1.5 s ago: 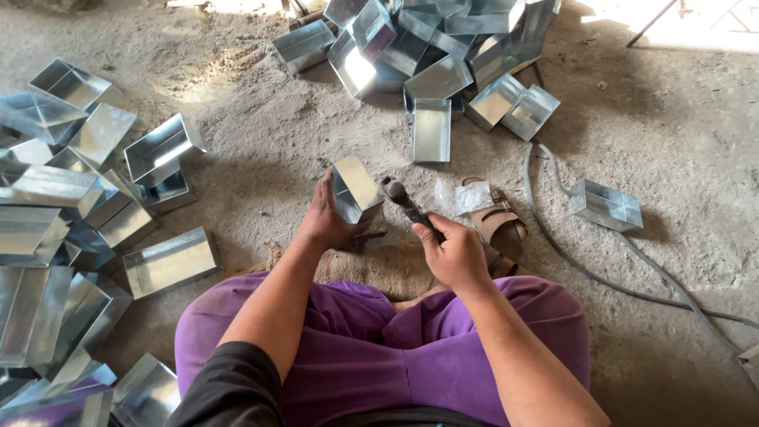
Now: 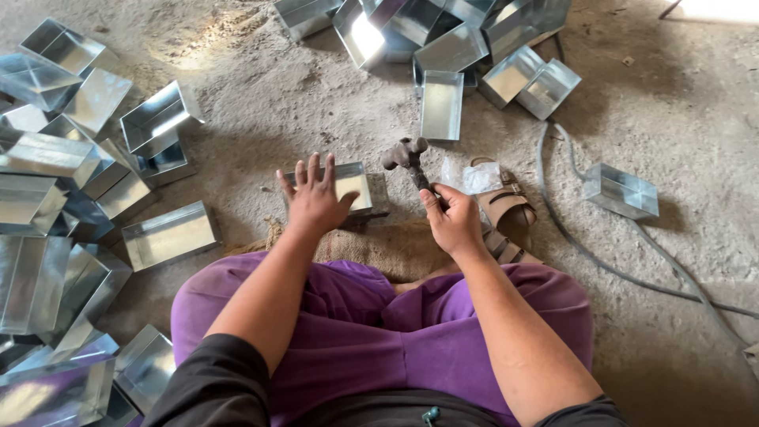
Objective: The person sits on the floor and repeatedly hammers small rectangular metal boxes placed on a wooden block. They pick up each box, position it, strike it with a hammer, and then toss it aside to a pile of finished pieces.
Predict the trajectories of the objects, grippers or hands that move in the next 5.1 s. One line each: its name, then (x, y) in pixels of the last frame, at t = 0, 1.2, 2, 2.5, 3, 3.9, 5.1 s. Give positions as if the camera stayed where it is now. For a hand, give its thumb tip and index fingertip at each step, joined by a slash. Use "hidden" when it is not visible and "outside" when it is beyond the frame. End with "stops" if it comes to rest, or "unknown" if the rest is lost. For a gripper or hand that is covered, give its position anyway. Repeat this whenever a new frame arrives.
ball-peen hammer: (415, 170) (431, 167) (387, 206) (435, 169) (409, 170) (397, 190) (368, 150)
rectangular shiny metal box: (334, 190) (330, 184) (338, 192) (339, 194) (335, 188) (333, 188) (377, 184)
left hand: (357, 189)/(329, 153) (343, 184)/(297, 147) (345, 226)/(332, 160) (353, 230)/(336, 165) (345, 223)/(327, 159) (345, 226)/(320, 159) (355, 186)/(350, 162)
right hand: (421, 192)/(422, 196) (431, 189)/(430, 197) (398, 219)/(404, 218) (426, 196)/(428, 185) (420, 196)/(417, 194) (406, 203)/(416, 214) (384, 182)/(386, 155)

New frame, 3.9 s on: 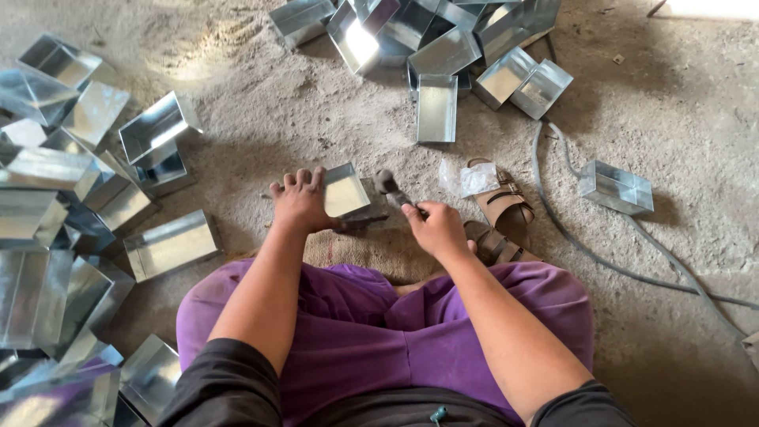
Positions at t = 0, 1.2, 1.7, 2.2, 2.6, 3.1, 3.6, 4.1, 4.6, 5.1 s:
ball-peen hammer: (396, 195) (366, 155) (401, 165) (402, 183) (416, 179) (438, 171) (485, 193) (415, 185) (658, 150) (403, 176)
rectangular shiny metal box: (332, 193) (376, 189) (372, 186) (328, 192) (339, 198) (359, 176) (356, 174) (350, 175) (316, 216) (314, 210)
left hand: (344, 231)/(319, 165) (354, 191)/(349, 168) (345, 191)/(344, 167) (335, 187)/(347, 180) (350, 200)/(329, 163) (363, 222)/(323, 143) (369, 214)/(325, 149) (367, 213)/(323, 148) (327, 196)/(294, 183) (319, 199)/(289, 184)
right hand: (405, 208)/(415, 219) (383, 186)/(384, 160) (408, 201)/(411, 182) (413, 208)/(415, 199) (421, 207)/(427, 200) (438, 200)/(441, 195) (465, 230)/(472, 210) (415, 219)/(416, 211) (590, 221)/(584, 191) (406, 210)/(405, 204)

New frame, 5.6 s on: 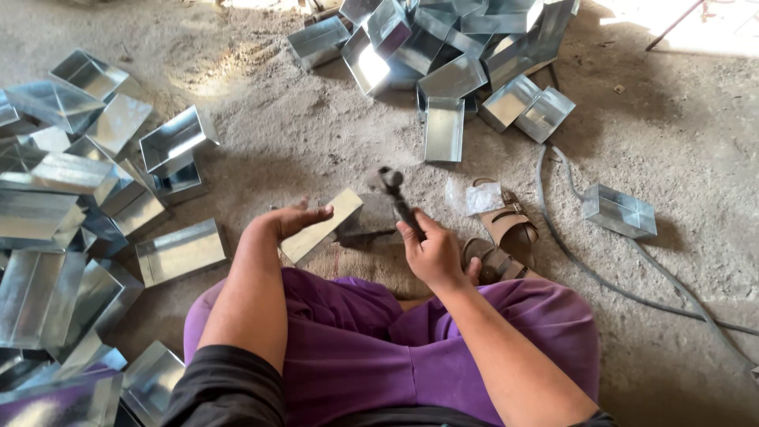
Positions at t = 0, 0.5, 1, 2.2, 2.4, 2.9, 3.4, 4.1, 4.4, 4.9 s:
ball-peen hammer: (398, 199) (405, 200) (423, 193) (441, 193) (440, 191) (363, 226) (363, 230) (420, 194) (453, 181) (409, 197)
rectangular shiny metal box: (321, 225) (324, 223) (342, 204) (348, 207) (354, 200) (352, 190) (355, 191) (346, 205) (342, 205) (339, 207)
left hand: (331, 208)/(302, 194) (332, 214)/(304, 203) (344, 236)/(334, 175) (332, 234)/(344, 182) (333, 206)/(307, 175) (316, 192)/(320, 194) (318, 193)/(321, 193) (318, 207)/(319, 197) (358, 212)/(319, 170) (338, 239)/(332, 177)
right hand: (402, 221)/(404, 215) (403, 230)/(403, 226) (423, 214)/(427, 213) (436, 216)/(435, 222) (434, 217)/(435, 223) (380, 247)/(380, 241) (379, 249)/(382, 242) (421, 220)/(423, 225) (444, 203)/(441, 211) (412, 223)/(416, 222)

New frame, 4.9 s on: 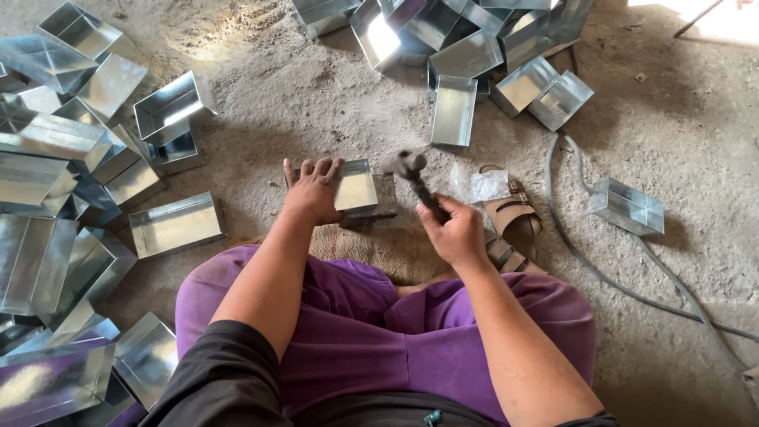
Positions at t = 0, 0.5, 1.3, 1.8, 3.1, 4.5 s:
ball-peen hammer: (416, 181) (423, 194) (422, 258) (435, 268) (436, 237) (395, 186)
rectangular shiny metal box: (344, 189) (344, 192) (554, 61) (584, 64) stops
rectangular shiny metal box: hidden hidden hidden hidden (309, 157) (334, 182)
left hand: (341, 221)/(338, 157) (344, 227)/(338, 162) (588, 132)/(605, 26) (254, 263)/(230, 245) (281, 179)/(289, 179) (337, 216)/(326, 151)
right hand: (418, 209)/(422, 208) (425, 219)/(430, 222) (414, 263)/(423, 256) (412, 248)/(421, 222) (431, 243)/(434, 240) (413, 208)/(409, 184)

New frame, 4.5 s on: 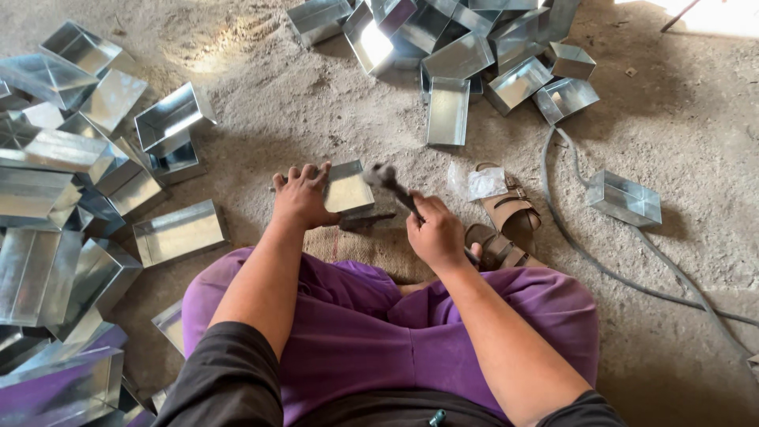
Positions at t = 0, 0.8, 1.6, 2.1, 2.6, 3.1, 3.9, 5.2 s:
ball-peen hammer: (396, 190) (420, 175) (427, 173) (664, 243) (470, 165) (421, 171) (439, 166) (402, 154)
rectangular shiny metal box: (336, 190) (354, 174) (346, 172) (320, 211) (321, 207) (332, 195) (365, 189) (383, 189)
left hand: (340, 223)/(326, 159) (351, 211)/(330, 151) (353, 213)/(322, 155) (324, 203)/(297, 186) (324, 199)/(300, 186) (344, 220)/(310, 161) (345, 185)/(343, 162) (359, 191)/(351, 169)
right hand: (416, 210)/(410, 187) (429, 201)/(433, 187) (436, 201)/(439, 184) (564, 222)/(557, 214) (444, 193)/(452, 175) (428, 204)/(429, 194) (444, 198)/(455, 172) (418, 195)/(420, 167)

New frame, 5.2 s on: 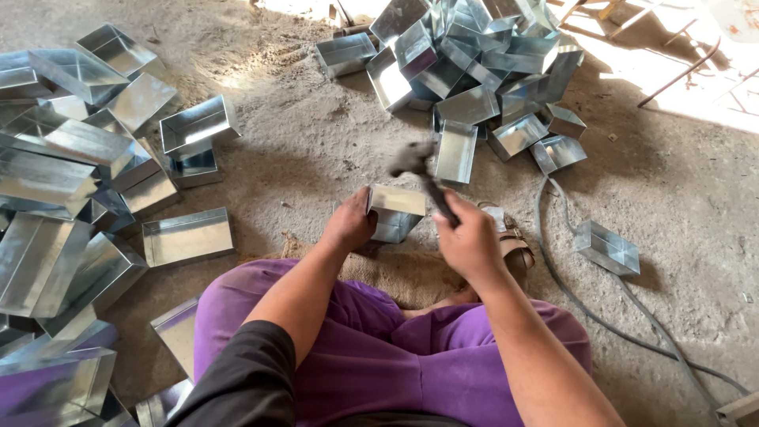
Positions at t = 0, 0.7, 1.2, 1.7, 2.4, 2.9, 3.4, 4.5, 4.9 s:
ball-peen hammer: (427, 180) (442, 211) (381, 229) (378, 235) (421, 230) (439, 220) (437, 213) (440, 173) (532, 193)
rectangular shiny metal box: (395, 212) (355, 199) (362, 202) (360, 198) (353, 216) (357, 210) (356, 211) (394, 222) (356, 211)
left hand: (373, 212)/(367, 191) (338, 204)/(311, 170) (331, 209)/(334, 204) (329, 210)/(329, 206) (338, 229)/(318, 222) (369, 197)/(377, 189) (365, 205)/(372, 204) (368, 216)/(376, 197) (365, 205)/(375, 202)
right hand: (439, 218)/(442, 194) (447, 241)/(454, 222) (403, 255)/(398, 235) (402, 259)/(397, 237) (431, 257)/(436, 237) (446, 249)/(452, 231) (436, 235)/(442, 225) (445, 209)/(450, 190) (498, 218)/(497, 211)

